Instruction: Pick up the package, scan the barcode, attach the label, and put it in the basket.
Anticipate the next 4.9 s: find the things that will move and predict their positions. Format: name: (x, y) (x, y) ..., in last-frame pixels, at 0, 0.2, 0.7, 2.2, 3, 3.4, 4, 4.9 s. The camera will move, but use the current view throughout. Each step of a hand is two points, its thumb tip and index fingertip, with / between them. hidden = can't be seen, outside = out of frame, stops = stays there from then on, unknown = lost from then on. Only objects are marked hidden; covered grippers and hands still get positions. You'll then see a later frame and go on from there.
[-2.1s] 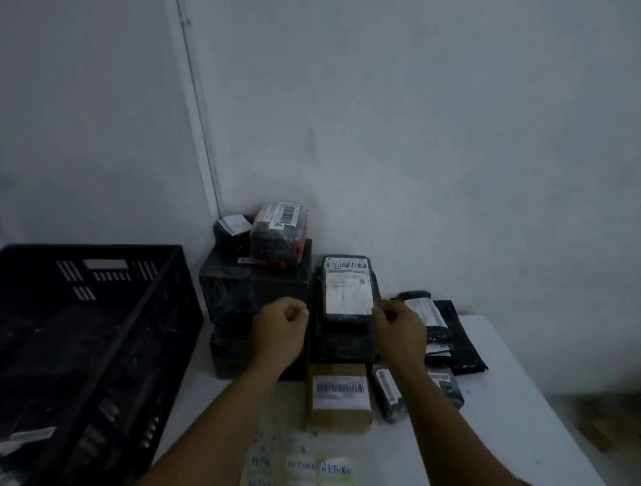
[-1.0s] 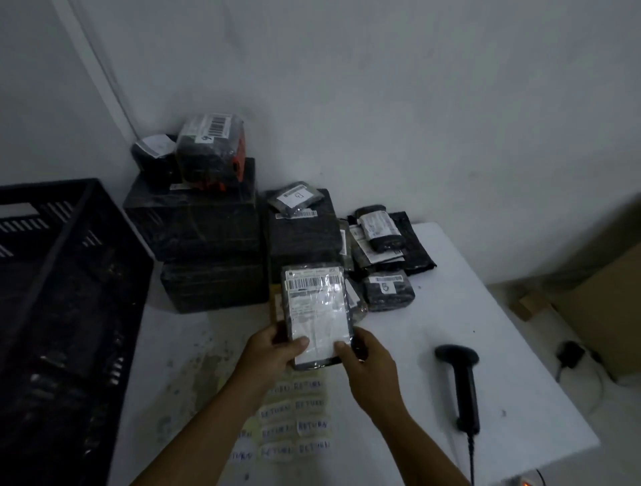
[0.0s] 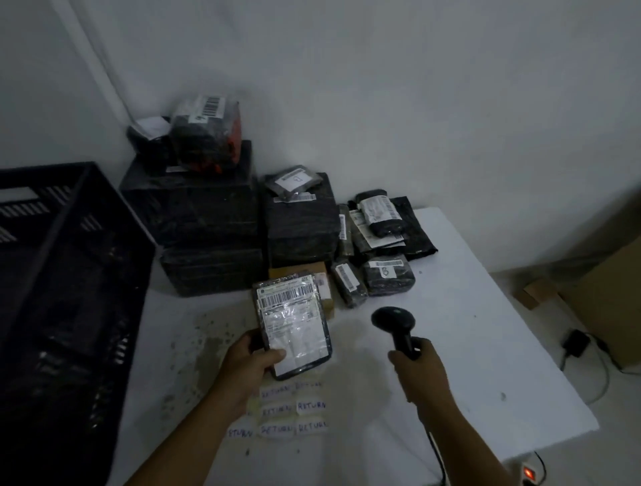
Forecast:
flat black package with white shipping label: (293, 326) (255, 322) (205, 316) (206, 329) stops
black handheld barcode scanner: (401, 335) (333, 327) (240, 346) (361, 345) stops
white handwritten RETURN label: (307, 367) (307, 367) (307, 367) (307, 367) (307, 367) (307, 367) (309, 368) (210, 336)
left hand: (283, 352)/(278, 331) (249, 351)/(244, 332) (205, 345)/(198, 328) (196, 348)/(197, 348) (286, 376)/(283, 348) (295, 388)/(286, 348) (295, 388)/(286, 346) (193, 339)/(190, 337)
right hand: (392, 355)/(400, 343) (323, 350)/(327, 348) (234, 366)/(251, 375) (356, 351)/(369, 351) (309, 356)/(306, 350) (310, 358)/(312, 356) (322, 372)/(324, 374) (215, 326)/(210, 316)

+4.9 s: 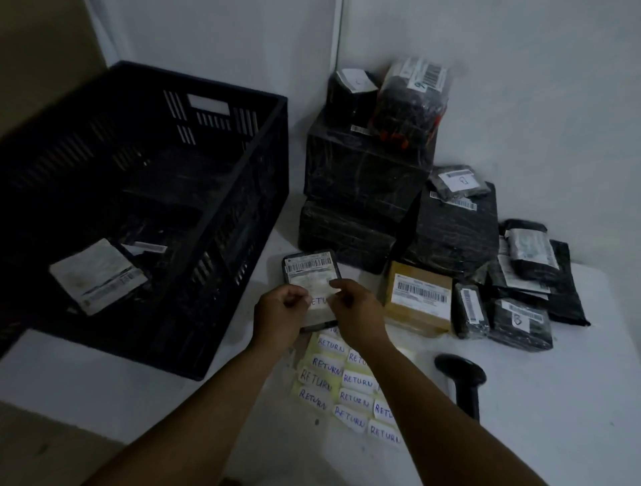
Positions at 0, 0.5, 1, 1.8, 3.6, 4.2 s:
flat black package with white shipping label: (314, 286) (314, 286) (313, 290) (313, 219) (151, 228) (163, 236)
white handwritten RETURN label: (319, 300) (310, 287) (311, 288) (309, 213) (139, 216) hidden
left hand: (308, 297)/(308, 295) (302, 288)/(303, 288) (307, 285)/(293, 280) (281, 206)/(276, 194) (139, 234)/(118, 225) (165, 204)/(161, 200)
right hand: (333, 295)/(330, 283) (321, 277)/(323, 268) (315, 280)/(336, 270) (342, 212)/(348, 196) (155, 165)/(162, 169) (178, 149)/(179, 148)

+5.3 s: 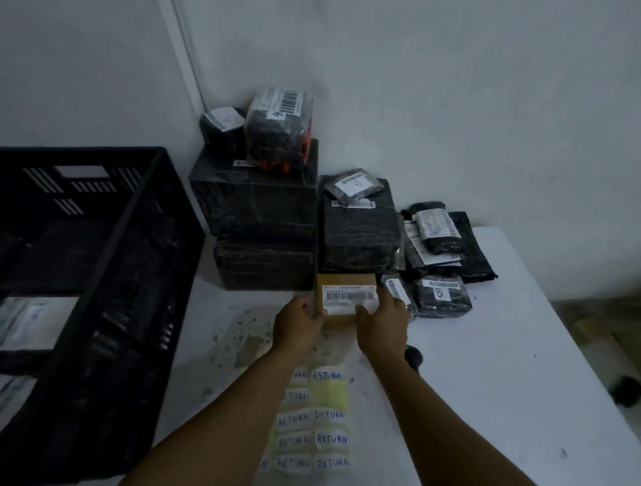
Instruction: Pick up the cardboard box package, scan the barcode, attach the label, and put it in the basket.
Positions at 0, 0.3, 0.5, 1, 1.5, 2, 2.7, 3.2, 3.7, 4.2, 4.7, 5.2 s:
black handheld barcode scanner: (414, 361) (414, 361) (414, 361) (414, 361) (402, 370) (346, 363) (343, 374) (353, 375) (395, 360) (395, 358) (404, 368) (404, 368)
small brown cardboard box: (348, 299) (344, 302) (335, 310) (325, 320) (300, 311) (289, 309) (290, 308) (290, 309) (295, 311) (295, 308) stops
left hand: (325, 309)/(314, 304) (330, 313)/(317, 302) (323, 325)/(304, 319) (312, 343)/(284, 308) (288, 335)/(255, 304) (277, 336)/(238, 290) (282, 348)/(244, 290) (281, 348)/(244, 291) (284, 339)/(277, 308) (279, 330)/(277, 312) (292, 388)/(294, 370) (298, 409)/(295, 373)
right hand: (361, 306)/(376, 291) (353, 317)/(378, 294) (350, 328)/(365, 303) (365, 345)/(389, 317) (390, 370)/(397, 382) (326, 386)/(341, 397) (322, 401)/(340, 419) (330, 402)/(346, 418) (385, 376)/(397, 376) (385, 368)/(397, 370) (336, 382)/(338, 375) (324, 380)/(322, 380)

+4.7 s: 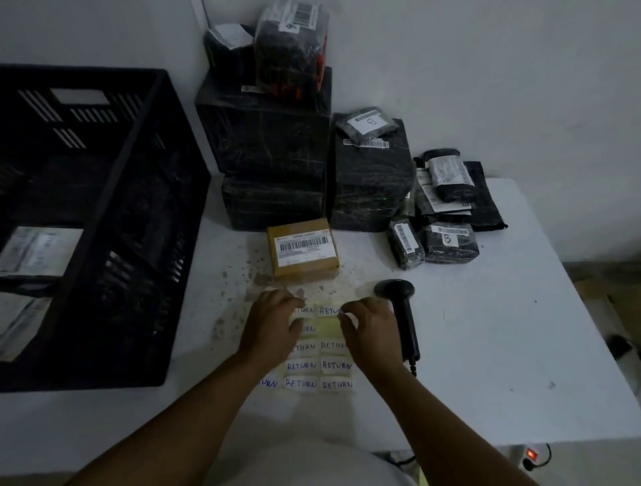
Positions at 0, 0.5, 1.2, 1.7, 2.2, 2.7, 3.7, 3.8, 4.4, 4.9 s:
small brown cardboard box: (302, 250) (302, 250) (302, 250) (302, 250) (302, 250) (302, 250) (303, 249) (303, 247) (304, 249) (286, 208)
white handwritten RETURN label: (332, 312) (332, 312) (362, 269) (320, 280) (307, 266) (307, 251) (305, 257) (305, 257) (304, 258) (284, 223)
left hand: (300, 320)/(302, 304) (305, 340)/(303, 309) (304, 337)/(303, 305) (312, 270)/(320, 273) (296, 263)/(301, 262) (298, 246)/(301, 245) (291, 247)/(276, 246) (288, 245)/(275, 248) (286, 255)/(285, 245) (260, 213)/(249, 199)
right hand: (343, 314)/(344, 309) (331, 315)/(328, 316) (371, 266)/(367, 271) (324, 291)/(322, 285) (318, 259)/(322, 256) (316, 242)/(320, 236) (315, 241)/(333, 238) (322, 237)/(333, 237) (327, 247)/(334, 234) (319, 216)/(326, 196)

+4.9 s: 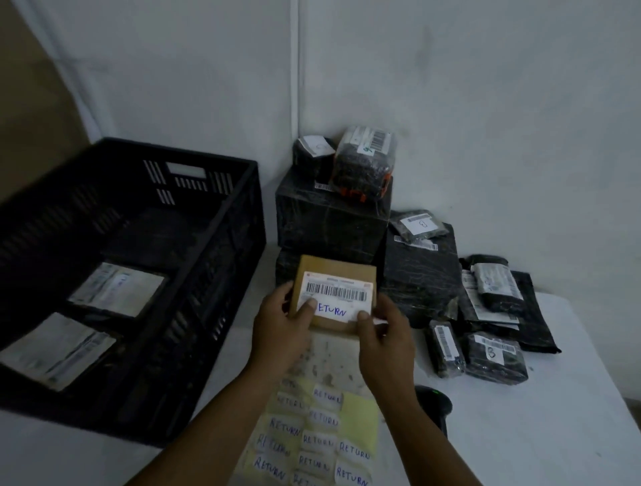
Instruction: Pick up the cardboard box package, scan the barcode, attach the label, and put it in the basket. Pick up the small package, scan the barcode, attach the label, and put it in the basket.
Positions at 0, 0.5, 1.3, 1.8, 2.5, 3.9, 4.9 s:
small brown cardboard box: (335, 295) (184, 203) (158, 286) (179, 290) (152, 285) stops
small black wrapped package with barcode: (446, 348) (446, 348) (446, 348) (446, 348) (446, 348) (428, 329) (348, 353)
white handwritten RETURN label: (330, 310) (182, 229) (158, 295) (177, 302) hidden hidden hidden
left hand: (312, 298)/(303, 281) (144, 195)/(125, 196) (146, 269)/(139, 271) (168, 279)/(161, 278) (235, 203)/(234, 204) (411, 352)/(408, 332) (324, 360)/(328, 343)
right hand: (366, 311)/(374, 292) (234, 221)/(247, 192) (184, 227)/(196, 211) (191, 228)/(201, 212) (300, 254)/(303, 244) (417, 335)/(432, 343) (415, 421)/(421, 429)

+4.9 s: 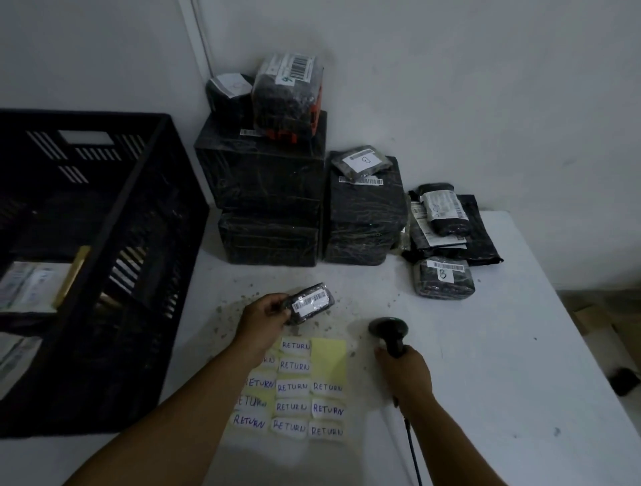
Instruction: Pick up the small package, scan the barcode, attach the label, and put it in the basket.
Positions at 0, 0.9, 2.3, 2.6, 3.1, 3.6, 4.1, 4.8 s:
black handheld barcode scanner: (392, 341) (349, 341) (387, 330) (387, 330) (394, 337) stops
small black wrapped package with barcode: (309, 303) (305, 302) (296, 294) stops
white handwritten RETURN label: (327, 388) (327, 388) (327, 388) (327, 388) (327, 388) (327, 388) (333, 347) (297, 291)
left hand: (287, 314)/(289, 297) (280, 307)/(280, 292) (270, 292)/(274, 288) (264, 292)/(256, 290) (293, 363)/(296, 347) (301, 386)/(303, 358) (299, 386)/(298, 356) (282, 294)/(282, 289)
right hand: (380, 349)/(386, 354) (335, 362)/(347, 373) (378, 337)/(389, 336) (372, 341)/(398, 329) (324, 372)/(325, 363) (323, 380)/(324, 381) (334, 346)/(336, 353) (309, 280)/(314, 266)

